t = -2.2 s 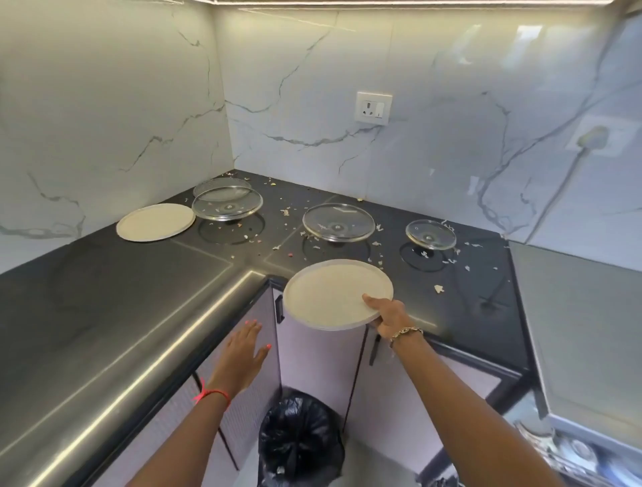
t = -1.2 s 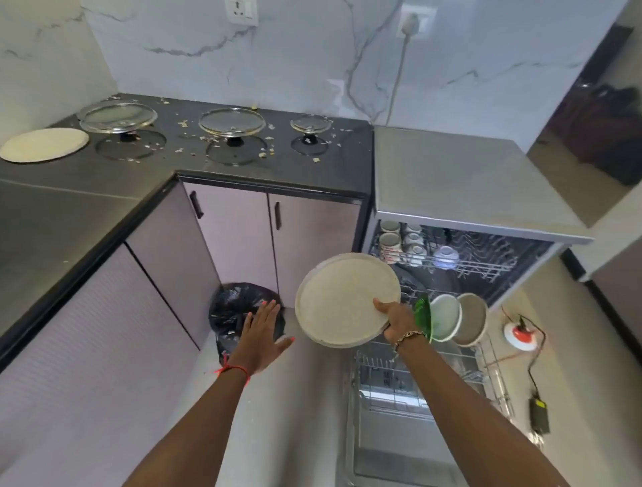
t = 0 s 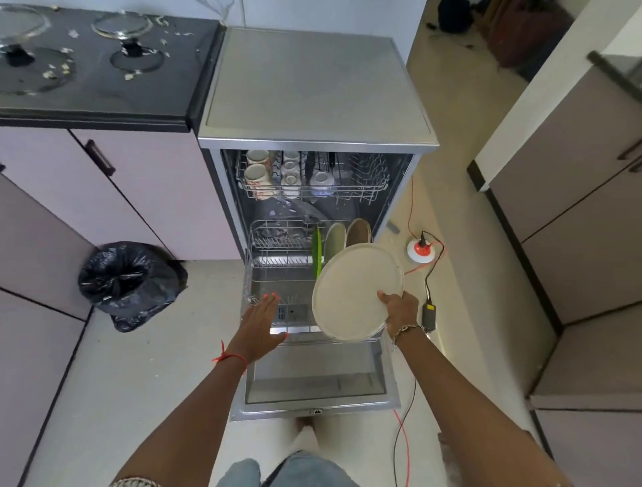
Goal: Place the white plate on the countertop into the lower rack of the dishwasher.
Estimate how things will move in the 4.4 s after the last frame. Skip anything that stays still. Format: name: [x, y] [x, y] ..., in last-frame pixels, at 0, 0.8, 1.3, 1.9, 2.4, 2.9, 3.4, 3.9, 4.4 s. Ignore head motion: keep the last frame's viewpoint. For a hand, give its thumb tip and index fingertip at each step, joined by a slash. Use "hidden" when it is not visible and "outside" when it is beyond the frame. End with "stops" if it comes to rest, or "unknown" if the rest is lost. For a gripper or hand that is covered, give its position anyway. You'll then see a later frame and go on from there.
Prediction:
white round plate: [357, 291] [379, 252] [365, 237] [354, 239] [349, 246] [351, 239] stops
left hand: [288, 330]/[277, 292] [318, 305]/[317, 284] [336, 319]/[338, 307] [331, 328]/[334, 329] [331, 328]/[336, 327] [330, 356]/[337, 337] [326, 311]/[326, 294] [238, 328]/[233, 300] [55, 325]/[32, 298]
right hand: [376, 296]/[381, 290] [389, 246]/[388, 245] [377, 230]/[376, 230] [365, 231]/[366, 223] [357, 233]/[358, 227] [364, 233]/[360, 228] [352, 252]/[349, 257] [261, 279]/[263, 284] [84, 307]/[93, 295]

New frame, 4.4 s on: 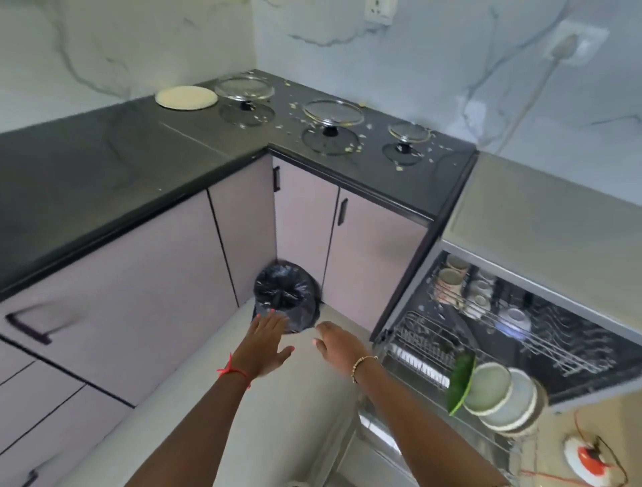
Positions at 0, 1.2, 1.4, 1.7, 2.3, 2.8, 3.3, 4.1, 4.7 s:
cream-white round plate: [187, 97] [187, 97] [187, 97] [187, 97] [187, 102] [182, 106] [171, 115] [191, 131] [207, 156]
left hand: [294, 340]/[289, 309] [216, 162]/[214, 159] [201, 142]/[199, 135] [183, 117]/[179, 113] [173, 103]/[158, 108] [158, 100]/[155, 108] [145, 103]/[141, 109] [173, 127]/[168, 135] [184, 155]/[181, 157]
right hand: [316, 338]/[319, 328] [257, 148]/[259, 150] [240, 128]/[241, 128] [222, 108]/[226, 104] [209, 110]/[221, 104] [212, 113]/[221, 104] [218, 115]/[222, 110] [262, 121]/[266, 127] [280, 154]/[284, 156]

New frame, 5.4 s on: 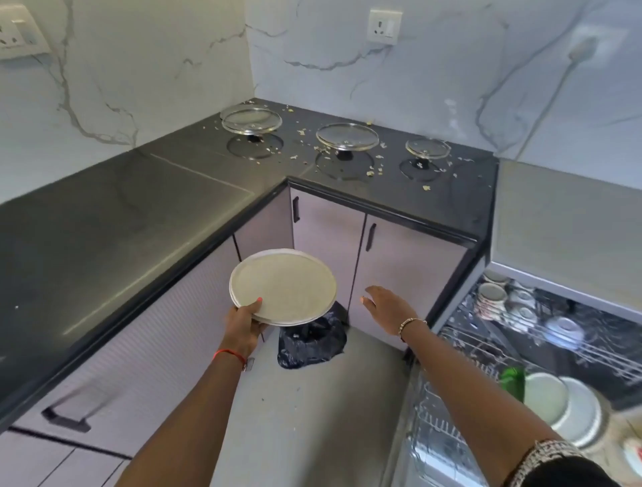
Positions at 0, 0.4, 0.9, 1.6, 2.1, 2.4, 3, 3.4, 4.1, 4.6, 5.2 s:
cream-white round plate: [283, 287] [346, 339] [447, 419] [479, 413] [481, 391] [481, 377] [490, 364] [497, 375] [492, 369] stops
left hand: [263, 302]/[259, 291] [329, 360]/[325, 350] [433, 444]/[415, 422] [468, 423]/[452, 409] [474, 398]/[470, 387] [477, 382]/[471, 373] [490, 367]/[483, 358] [496, 371]/[493, 362] [504, 394]/[500, 388] [478, 403]/[479, 400] [327, 346]/[323, 334]
right hand: [364, 296]/[367, 289] [434, 363]/[435, 354] [572, 457]/[566, 449] [565, 485]/[558, 473] outside/[515, 486] outside outside outside [533, 463]/[528, 466] [539, 413]/[539, 419] [395, 331]/[397, 329]

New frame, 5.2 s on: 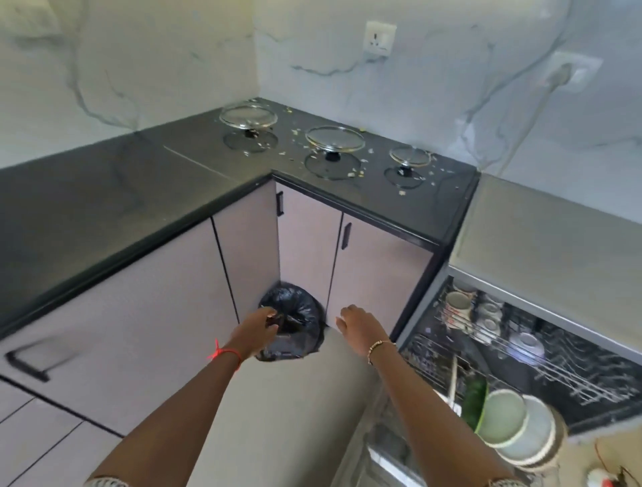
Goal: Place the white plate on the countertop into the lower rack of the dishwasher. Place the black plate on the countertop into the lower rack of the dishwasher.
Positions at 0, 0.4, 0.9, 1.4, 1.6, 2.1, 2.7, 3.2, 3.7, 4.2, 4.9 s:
dark speckled plate: [244, 107] [244, 107] [244, 107] [244, 107] [244, 107] [244, 107] [244, 107] [248, 105] [264, 83] [268, 94] [300, 147]
left hand: [273, 324]/[274, 313] [238, 266]/[232, 247] [240, 197]/[235, 185] [224, 165]/[220, 158] [218, 153]/[215, 149] [219, 138]/[213, 133] [226, 120]/[214, 118] [225, 118]/[212, 117] [226, 123]/[213, 119] [215, 143]/[209, 136] [240, 192]/[240, 185]
right hand: [338, 315]/[344, 316] [293, 258]/[298, 252] [285, 191]/[288, 190] [271, 151]/[275, 157] [269, 133]/[272, 139] [271, 98]/[272, 105] [266, 109]/[271, 113] [267, 109]/[265, 109] [273, 91]/[279, 90] [281, 105]/[285, 105] [320, 164]/[320, 159]

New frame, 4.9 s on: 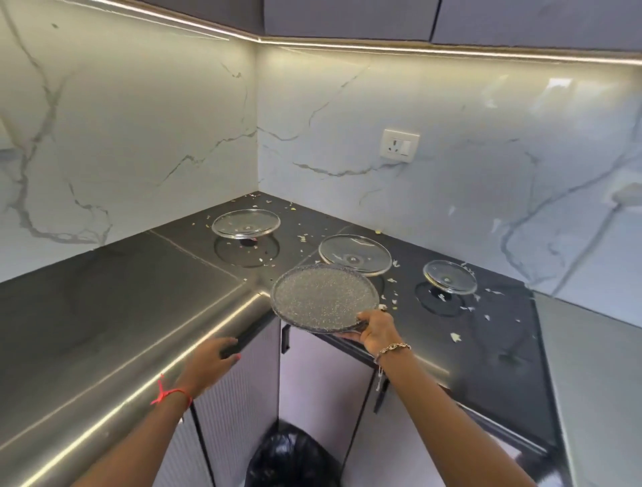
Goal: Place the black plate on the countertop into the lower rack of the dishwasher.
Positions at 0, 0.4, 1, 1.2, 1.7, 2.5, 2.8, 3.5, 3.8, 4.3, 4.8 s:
dark speckled plate: [325, 298] [362, 394] outside outside outside outside outside outside outside outside outside
left hand: [235, 356]/[234, 341] [257, 450]/[249, 418] outside outside outside outside outside outside outside outside outside
right hand: [354, 321]/[352, 309] [406, 434]/[400, 411] outside outside outside outside outside outside outside outside outside

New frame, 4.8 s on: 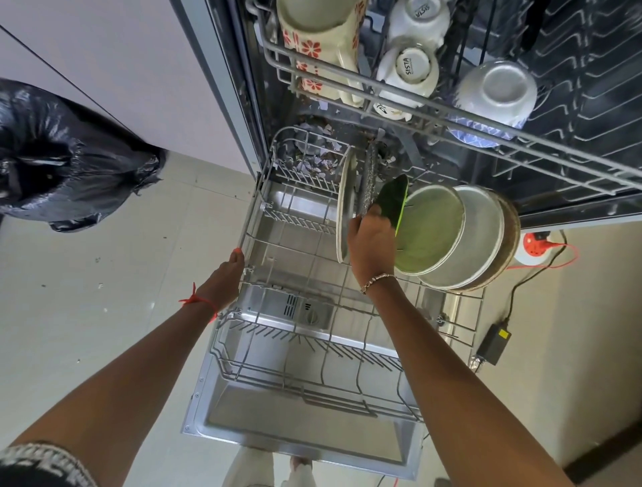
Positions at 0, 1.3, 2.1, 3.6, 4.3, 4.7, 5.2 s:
dark speckled plate: [368, 191] [359, 198] [313, 185] [320, 193] [299, 188] [310, 180] [317, 187]
left hand: [226, 280]/[236, 252] [225, 293]/[235, 252] [223, 292]/[232, 257] [224, 292]/[233, 256] [223, 295]/[233, 256] stops
right hand: [360, 211]/[368, 210] [355, 223]/[359, 229] [304, 207]/[310, 208] [308, 224]/[316, 221] [288, 227]/[295, 222] [301, 204]/[309, 197] [308, 205]/[320, 195]

